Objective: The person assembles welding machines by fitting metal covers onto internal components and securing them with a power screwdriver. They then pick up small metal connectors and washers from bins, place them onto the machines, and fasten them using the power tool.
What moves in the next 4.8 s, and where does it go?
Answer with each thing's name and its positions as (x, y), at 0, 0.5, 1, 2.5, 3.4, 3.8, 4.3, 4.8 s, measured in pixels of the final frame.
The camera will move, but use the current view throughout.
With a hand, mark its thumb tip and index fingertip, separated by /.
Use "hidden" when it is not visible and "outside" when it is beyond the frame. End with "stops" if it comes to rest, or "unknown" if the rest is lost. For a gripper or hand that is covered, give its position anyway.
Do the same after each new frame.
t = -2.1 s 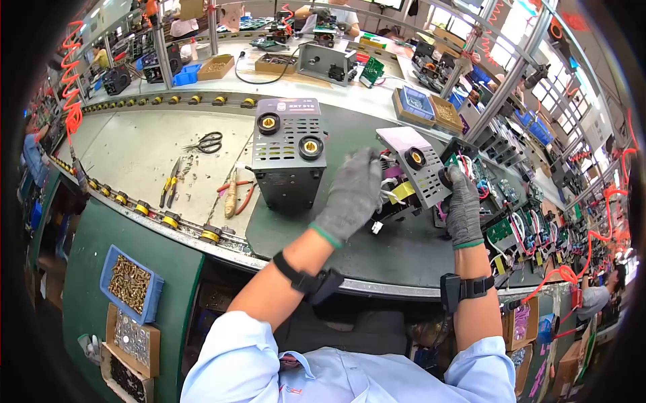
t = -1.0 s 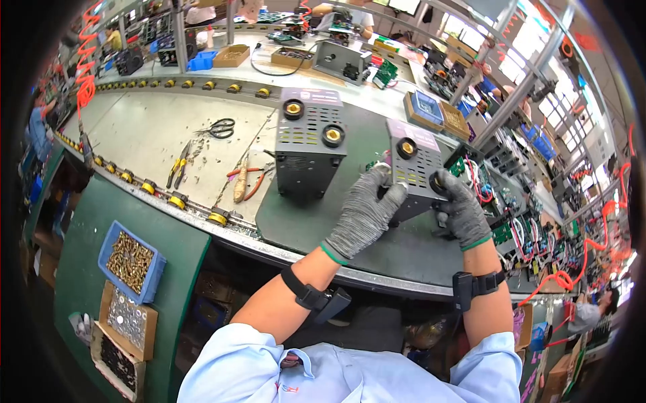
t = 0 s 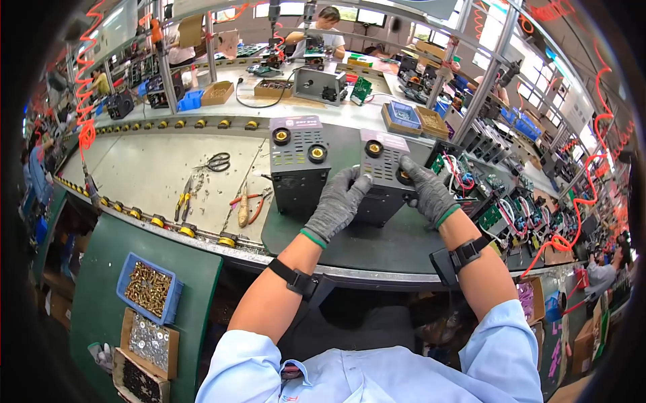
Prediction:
grey welding machine: (384, 177) (369, 176) (304, 164) stops
grey welding machine: (454, 176) (454, 176) (454, 176) (410, 170) stops
dark green work pallet: (358, 227) (358, 227) (369, 217) (317, 235) (311, 218) stops
left hand: (371, 179)/(364, 177) (367, 179)/(354, 176) (403, 257)/(399, 245) (393, 204)/(389, 193) (409, 168)/(399, 165) (406, 164)/(396, 166) (424, 177)/(409, 177) (416, 180)/(406, 179)
right hand: (405, 156)/(396, 169) (420, 183)/(407, 194) (450, 245)/(459, 234) (408, 201)/(408, 208) (436, 155)/(426, 157) (440, 158)/(428, 158) (443, 163)/(434, 162) (445, 164)/(435, 164)

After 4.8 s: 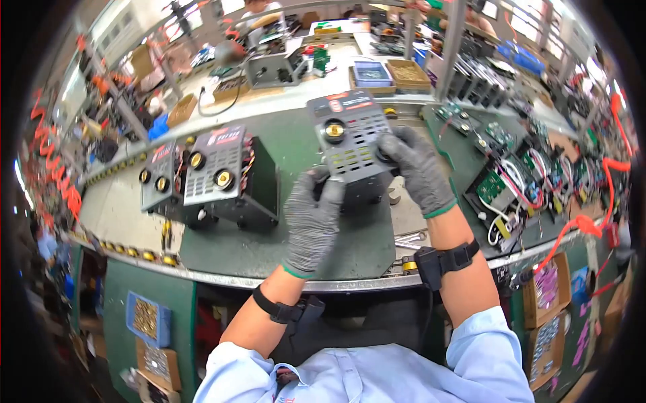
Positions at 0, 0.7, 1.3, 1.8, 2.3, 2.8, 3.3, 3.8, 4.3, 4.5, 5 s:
grey welding machine: (352, 148) (384, 159) (391, 162) (391, 155) (382, 155) (378, 155) (372, 148) (365, 156) (365, 159) (360, 153) (352, 156)
left hand: (338, 175)/(334, 172) (309, 166)/(311, 159) (324, 147)/(325, 136) (341, 125)/(341, 113) (298, 158)/(296, 147) (321, 154)/(320, 143) (321, 207)/(311, 190) (332, 207)/(316, 203) (326, 208)/(311, 200) (310, 198)/(303, 192) (296, 182)/(300, 185)
right hand: (386, 138)/(379, 138) (409, 139)/(391, 131) (422, 143)/(403, 134) (417, 137)/(400, 131) (414, 142)/(394, 133) (412, 139)/(388, 133) (396, 137)/(384, 139) (367, 158)/(369, 157) (350, 146)/(369, 166) (339, 148)/(352, 166) (341, 143)/(340, 156)

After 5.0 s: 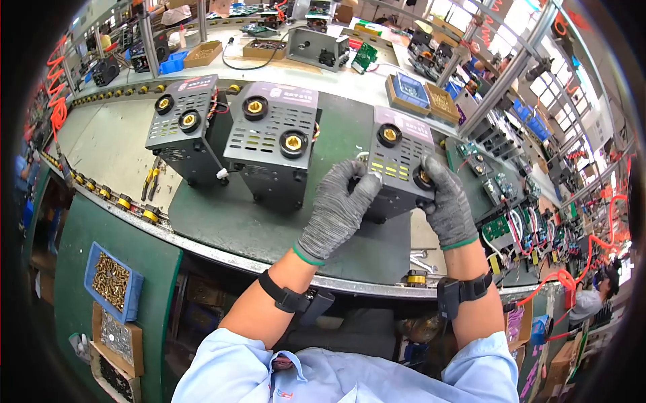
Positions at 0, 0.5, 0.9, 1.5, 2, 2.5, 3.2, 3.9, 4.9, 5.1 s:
grey welding machine: (397, 164) (394, 167) (388, 166) (388, 166) (388, 166) (388, 166) (388, 166) (388, 166) (377, 168) (376, 166)
power screwdriver with orange hose: hidden hidden hidden hidden hidden hidden (443, 313) (379, 336) (412, 337) (406, 333)
left hand: (380, 177)/(370, 179) (350, 221)/(324, 205) (102, 356)/(95, 354) (105, 373)/(107, 370) (89, 374)/(92, 374) (82, 362)/(93, 371) (310, 222)/(315, 226) (313, 226)/(325, 238) (381, 186)/(366, 195) (381, 187)/(365, 199)
right hand: (433, 157)/(417, 166) (434, 159)/(421, 159) (470, 237)/(465, 217) (490, 294)/(498, 279) (481, 304)/(493, 284) (487, 311)/(497, 295) (434, 334)/(436, 304) (391, 344)/(369, 328) (429, 346)/(394, 335) (424, 341)/(387, 330)

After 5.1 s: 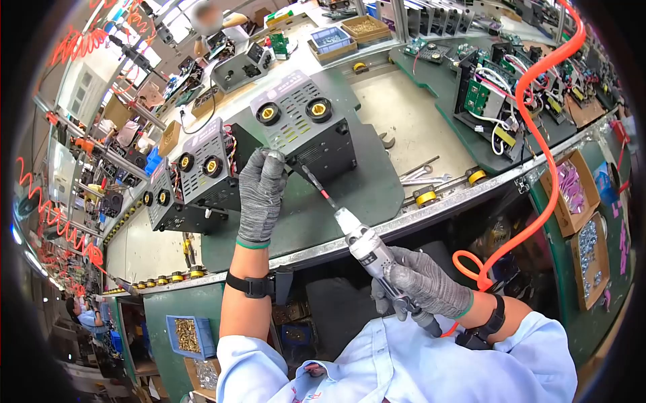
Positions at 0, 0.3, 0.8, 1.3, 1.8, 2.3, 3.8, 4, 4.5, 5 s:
power screwdriver with orange hose: (382, 267) (368, 266) (364, 275) (356, 287) (355, 295) (355, 293) (386, 290) (390, 292) (398, 285) (382, 286)
left hand: (275, 150)/(281, 165) (278, 151)/(281, 165) (278, 152)/(283, 164) (275, 155)/(283, 164) (277, 152)/(281, 162) (276, 149)/(281, 160) (300, 208)/(310, 200) (300, 206)/(307, 211) (298, 205)/(307, 200) (293, 200)/(307, 210)
right hand: (392, 270)/(372, 270) (376, 270)/(361, 270) (367, 278)/(356, 274) (373, 267)/(344, 286) (366, 263)/(340, 286) (367, 259)/(338, 279) (386, 283)/(371, 283) (396, 286)/(378, 279) (407, 281)/(387, 280) (392, 286)/(376, 283)

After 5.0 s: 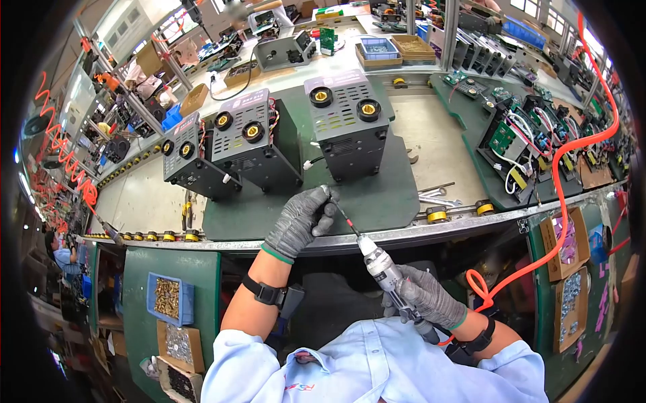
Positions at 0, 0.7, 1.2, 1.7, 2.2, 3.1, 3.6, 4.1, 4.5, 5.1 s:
grey welding machine: (254, 143) (254, 143) (254, 143) (254, 143) (254, 143) (254, 143) (254, 143) (254, 143) (273, 137) (272, 136)
grey welding machine: (348, 126) (348, 126) (357, 135) (356, 137) (355, 137) (350, 135) (352, 122) (363, 109) stops
power screwdriver with orange hose: (392, 284) (415, 275) (417, 258) (416, 259) (416, 261) (416, 257) (408, 276) (406, 275) (364, 276) (364, 281)
left hand: (323, 186)/(333, 199) (351, 141)/(334, 144) (382, 86)/(362, 90) (381, 91)/(363, 94) (379, 90)/(363, 94) (376, 88)/(361, 91) (349, 170)/(333, 175) (280, 190)/(270, 193) (279, 190)/(267, 187) (275, 205)/(283, 204)
right hand: (406, 283)/(384, 281) (434, 276)/(401, 270) (439, 248)/(407, 254) (436, 247)/(407, 253) (442, 232)/(401, 245) (447, 229)/(399, 241) (430, 261)/(398, 269) (421, 270)/(396, 266) (375, 272)/(358, 267) (372, 278)/(357, 274)

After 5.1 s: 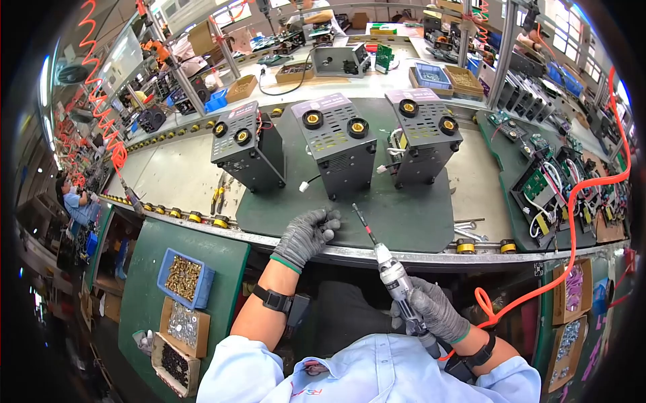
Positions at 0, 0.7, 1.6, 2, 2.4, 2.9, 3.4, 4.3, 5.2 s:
power screwdriver with orange hose: (403, 295) (393, 301) (386, 301) (387, 292) (383, 283) (389, 292) (387, 280) (371, 278) (366, 275)
left hand: (321, 210)/(328, 210) (329, 213)/(334, 215) (326, 205)/(335, 217) (321, 187)/(332, 202) (311, 169)/(326, 181) (322, 182)/(325, 198) (318, 155)/(317, 162) (318, 161)/(320, 160) (317, 155)/(324, 154)
right hand: (416, 294)/(394, 289) (403, 299)/(384, 295) (398, 300)/(378, 295) (404, 292)/(377, 289) (398, 279)/(371, 281) (393, 294)/(377, 290) (396, 271)/(373, 276) (390, 249)/(359, 263) (388, 241)/(349, 255)

